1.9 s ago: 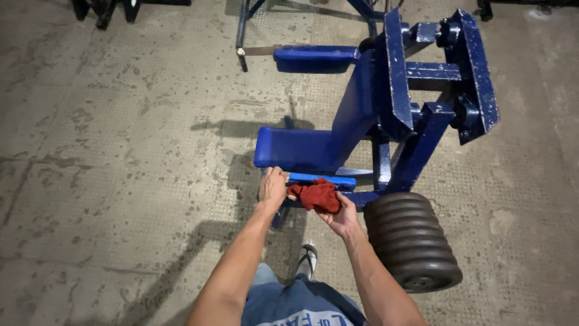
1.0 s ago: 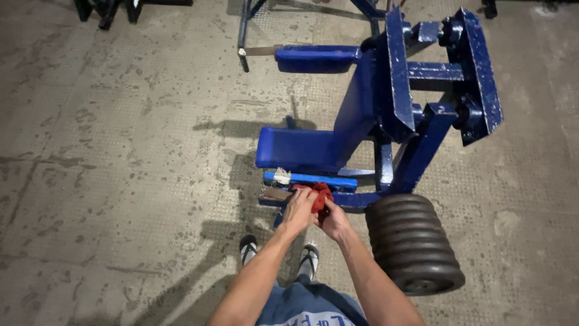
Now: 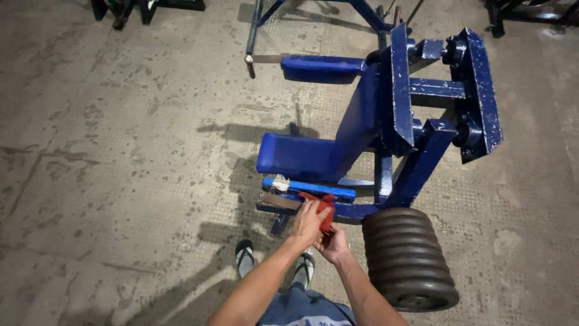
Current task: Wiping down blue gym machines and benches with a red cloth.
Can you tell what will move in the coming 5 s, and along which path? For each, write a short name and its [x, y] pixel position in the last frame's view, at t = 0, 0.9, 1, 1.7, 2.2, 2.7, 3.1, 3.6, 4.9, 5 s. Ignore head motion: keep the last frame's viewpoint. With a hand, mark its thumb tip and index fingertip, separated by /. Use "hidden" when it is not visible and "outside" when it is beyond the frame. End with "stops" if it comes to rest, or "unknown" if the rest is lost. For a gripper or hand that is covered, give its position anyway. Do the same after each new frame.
red cloth: [325, 210] [306, 202] [308, 205] [345, 217] [341, 201] [312, 185] [273, 185] [206, 182] [152, 129] [144, 122]
left hand: [324, 210]/[314, 198] [300, 220]/[300, 200] [305, 221]/[301, 202] [341, 235]/[348, 218] [339, 216]/[335, 195] [307, 198]/[304, 181] [269, 195]/[266, 180] [202, 189]/[199, 182] [144, 129]/[147, 142] [139, 122]/[146, 134]
right hand: [329, 221]/[318, 225] [314, 208]/[299, 211] [313, 206]/[298, 207] [359, 217]/[337, 208] [353, 204]/[333, 197] [330, 188]/[310, 186] [291, 182]/[275, 182] [227, 174]/[213, 183] [170, 115]/[162, 119] [163, 103]/[156, 108]

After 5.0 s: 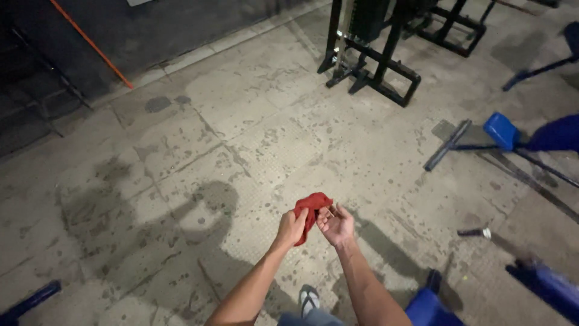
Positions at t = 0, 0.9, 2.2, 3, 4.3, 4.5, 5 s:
red cloth: [310, 209] [307, 201] [319, 231] [310, 193] [326, 128] [343, 118] [387, 95]
left hand: [307, 209]/[303, 219] [318, 204]/[316, 203] [310, 223]/[318, 218] [305, 181]/[310, 172] [324, 109]/[327, 110] [337, 96]/[341, 96] [374, 79]/[376, 81]
right hand: [337, 203]/[328, 204] [322, 195]/[318, 194] [329, 198]/[317, 198] [330, 195]/[319, 199] [345, 128]/[335, 128] [364, 123]/[356, 120] [414, 104]/[406, 101]

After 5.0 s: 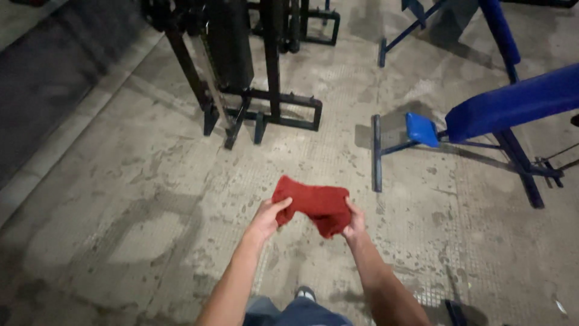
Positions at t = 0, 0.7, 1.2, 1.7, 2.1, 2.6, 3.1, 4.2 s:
red cloth: [313, 203] [311, 127] [304, 109] [338, 119] [363, 115] [377, 92] [376, 97] [414, 114]
left hand: [289, 199]/[293, 196] [285, 107]/[289, 107] [291, 75]/[293, 79] [328, 84]/[330, 88] [357, 74]/[354, 80] [376, 52]/[379, 54] [380, 54]/[381, 57] [422, 74]/[422, 80]
right hand: [348, 196]/[335, 192] [344, 132]/[340, 125] [332, 124]/[338, 126] [370, 143]/[377, 144] [393, 147]/[400, 148] [396, 129]/[404, 130] [383, 142]/[383, 142] [428, 156]/[425, 154]

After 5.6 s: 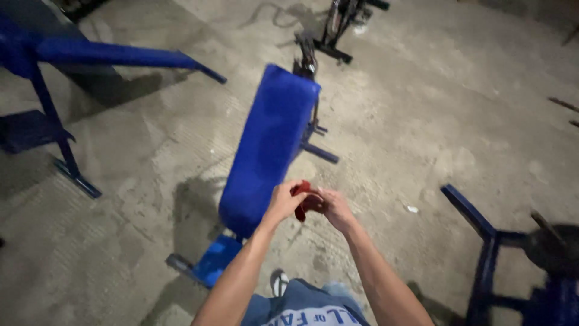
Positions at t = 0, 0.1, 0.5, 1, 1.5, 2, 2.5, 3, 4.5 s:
red cloth: [305, 199] [305, 183] [306, 160] [304, 137] [290, 133] [298, 135] [301, 111] [292, 106] [298, 101]
left hand: [305, 191]/[302, 181] [303, 177]/[308, 173] [302, 143]/[308, 141] [288, 123]/[291, 120] [275, 125]/[275, 118] [285, 120]/[286, 110] [320, 128]/[314, 107] [308, 116]/[301, 97] [310, 123]/[302, 104]
right hand: [320, 186]/[309, 189] [326, 174]/[312, 177] [319, 163]/[315, 151] [319, 136]/[319, 136] [303, 138]/[306, 135] [314, 134]/[317, 135] [328, 126]/[328, 128] [337, 122]/[336, 123] [331, 142]/[341, 122]

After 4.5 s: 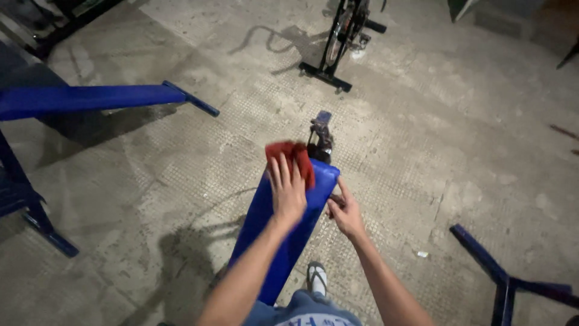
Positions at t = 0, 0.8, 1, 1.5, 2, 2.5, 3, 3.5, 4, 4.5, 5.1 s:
red cloth: [290, 159] [263, 204] [275, 166] [296, 128] [292, 161] [287, 160] [288, 162] [286, 134] [298, 106] [304, 98] [285, 94]
left hand: [305, 183]/[295, 162] [279, 214]/[263, 197] [295, 182]/[281, 166] [319, 142]/[306, 123] [316, 163]/[303, 157] [308, 155]/[289, 157] [308, 162]/[295, 161] [302, 143]/[285, 137] [319, 115]/[301, 108] [319, 112]/[305, 100] [301, 107]/[286, 94]
right hand: [329, 201]/[339, 177] [330, 186]/[338, 172] [321, 165]/[327, 149] [321, 136]/[317, 127] [332, 126]/[325, 117] [326, 137]/[316, 127] [323, 134]/[315, 124] [328, 150]/[309, 138] [330, 155]/[320, 151] [321, 157]/[304, 145] [304, 165]/[302, 161]

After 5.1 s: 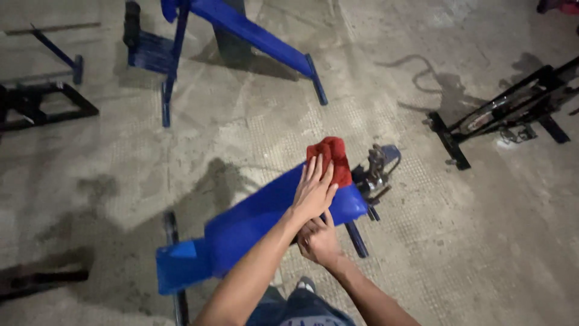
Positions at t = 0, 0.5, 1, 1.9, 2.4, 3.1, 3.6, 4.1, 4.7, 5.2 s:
red cloth: [329, 160] [331, 153] [363, 132] [379, 185] [403, 207] [392, 211] [412, 218] [419, 208] [430, 213] [434, 211]
left hand: [336, 185]/[331, 161] [332, 173]/[334, 157] [353, 146]/[352, 127] [382, 196]/[371, 183] [416, 232]/[412, 209] [408, 231]/[403, 208] [421, 232]/[420, 219] [432, 214]/[427, 198] [440, 218]/[434, 200] [446, 220]/[440, 202]
right hand: [301, 239]/[303, 232] [291, 230]/[288, 218] [338, 198]/[338, 196] [407, 195]/[402, 197] [426, 246]/[418, 248] [434, 206]/[428, 211] [424, 206]/[423, 205] [426, 210]/[417, 201] [404, 189]/[398, 190] [400, 185]/[394, 186]

